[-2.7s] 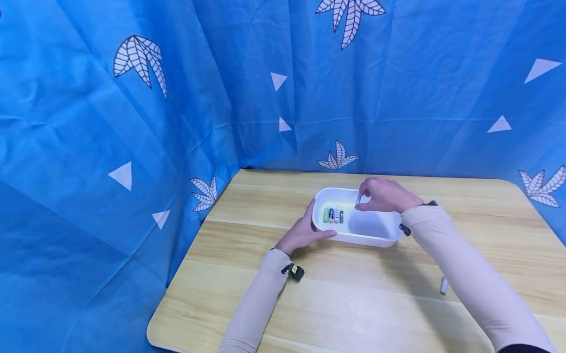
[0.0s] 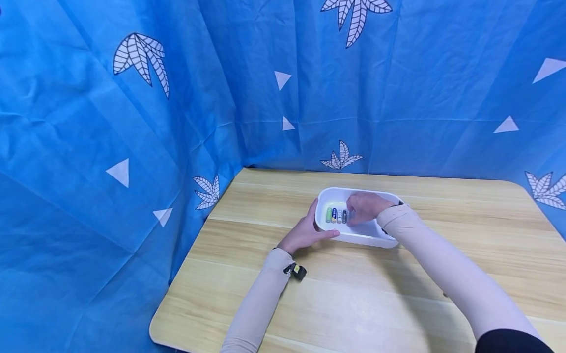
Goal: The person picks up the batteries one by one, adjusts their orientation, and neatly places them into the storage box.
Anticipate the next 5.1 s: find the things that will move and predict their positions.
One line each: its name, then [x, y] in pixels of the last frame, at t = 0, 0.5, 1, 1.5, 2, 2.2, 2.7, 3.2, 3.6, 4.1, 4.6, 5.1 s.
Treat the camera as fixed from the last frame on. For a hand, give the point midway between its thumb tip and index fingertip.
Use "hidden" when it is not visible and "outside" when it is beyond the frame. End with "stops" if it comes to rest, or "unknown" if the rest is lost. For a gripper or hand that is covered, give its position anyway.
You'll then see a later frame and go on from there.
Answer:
light gray battery: [448, 289] [448, 289] [448, 289] [448, 289] [448, 289] [448, 289] [448, 289] [448, 289] [448, 285] [448, 284] [447, 280] [441, 263]
right hand: [347, 221] [346, 221] [346, 221] [353, 210] [383, 204] [401, 211] [434, 244] [437, 273] [444, 288] [445, 291] [442, 289] [435, 269]

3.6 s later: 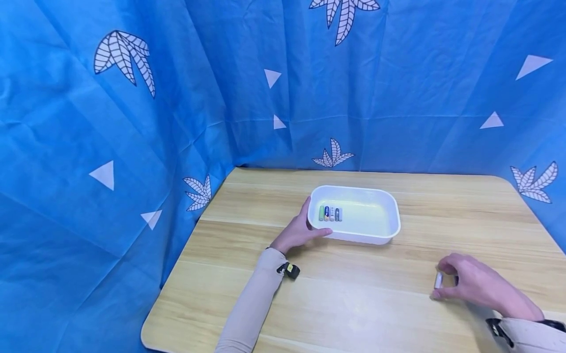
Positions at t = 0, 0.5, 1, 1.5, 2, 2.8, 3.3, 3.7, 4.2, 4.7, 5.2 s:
light gray battery: [438, 280] [438, 279] [436, 276] [430, 259] [417, 239] [392, 211] [377, 200] [365, 196] [354, 197] [348, 206] [344, 212]
right hand: [434, 284] [435, 286] [433, 284] [426, 264] [414, 245] [388, 215] [373, 204] [362, 199] [349, 202] [345, 210] [342, 216]

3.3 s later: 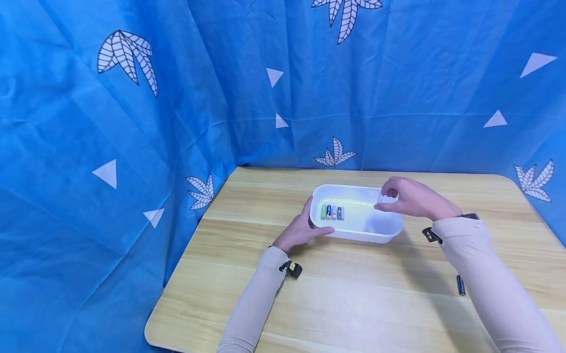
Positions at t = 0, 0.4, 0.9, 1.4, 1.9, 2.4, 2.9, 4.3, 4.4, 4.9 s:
light gray battery: [379, 199] [367, 195] [356, 196] [350, 205] [347, 211] stops
right hand: [376, 203] [364, 198] [351, 201] [347, 209] [344, 215] [344, 218] [343, 218] [354, 199] [359, 198] [398, 212]

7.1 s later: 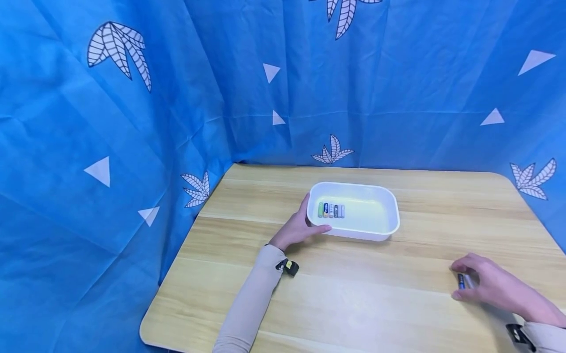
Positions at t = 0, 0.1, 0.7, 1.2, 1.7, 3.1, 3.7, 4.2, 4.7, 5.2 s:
dark blue battery: [461, 281] [462, 281] [459, 280] [451, 262] [430, 236] [373, 196] [354, 194] [348, 202] [348, 207] [347, 210]
right hand: [450, 283] [452, 284] [454, 283] [446, 265] [427, 241] [369, 200] [349, 198] [343, 205] [344, 211] [345, 215]

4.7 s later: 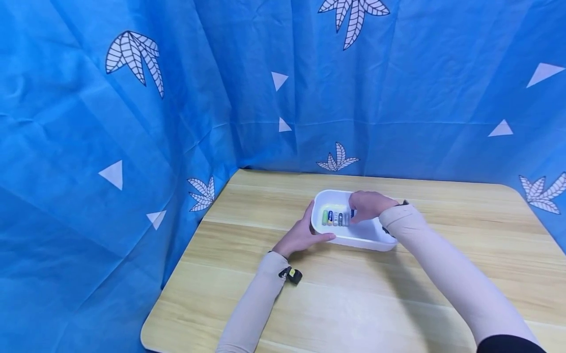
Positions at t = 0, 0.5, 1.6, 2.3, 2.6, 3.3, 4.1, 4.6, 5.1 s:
right hand: [349, 219] [350, 222] [347, 225] [354, 208] [378, 209] [448, 251] [473, 300] [476, 302] [474, 297]

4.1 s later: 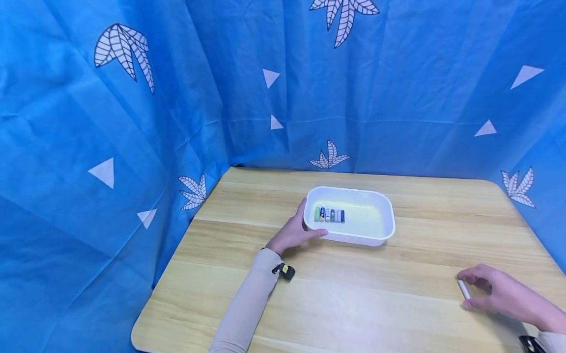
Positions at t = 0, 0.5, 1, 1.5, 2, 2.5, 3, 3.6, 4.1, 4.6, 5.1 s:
light gray battery: [463, 289] [466, 290] [465, 283] [451, 257] [429, 237] [407, 220] [383, 205] [363, 197] [352, 203] [349, 208] [347, 213]
right hand: [458, 291] [461, 293] [459, 288] [446, 260] [425, 242] [402, 224] [378, 208] [358, 201] [347, 209] [345, 213] [342, 216]

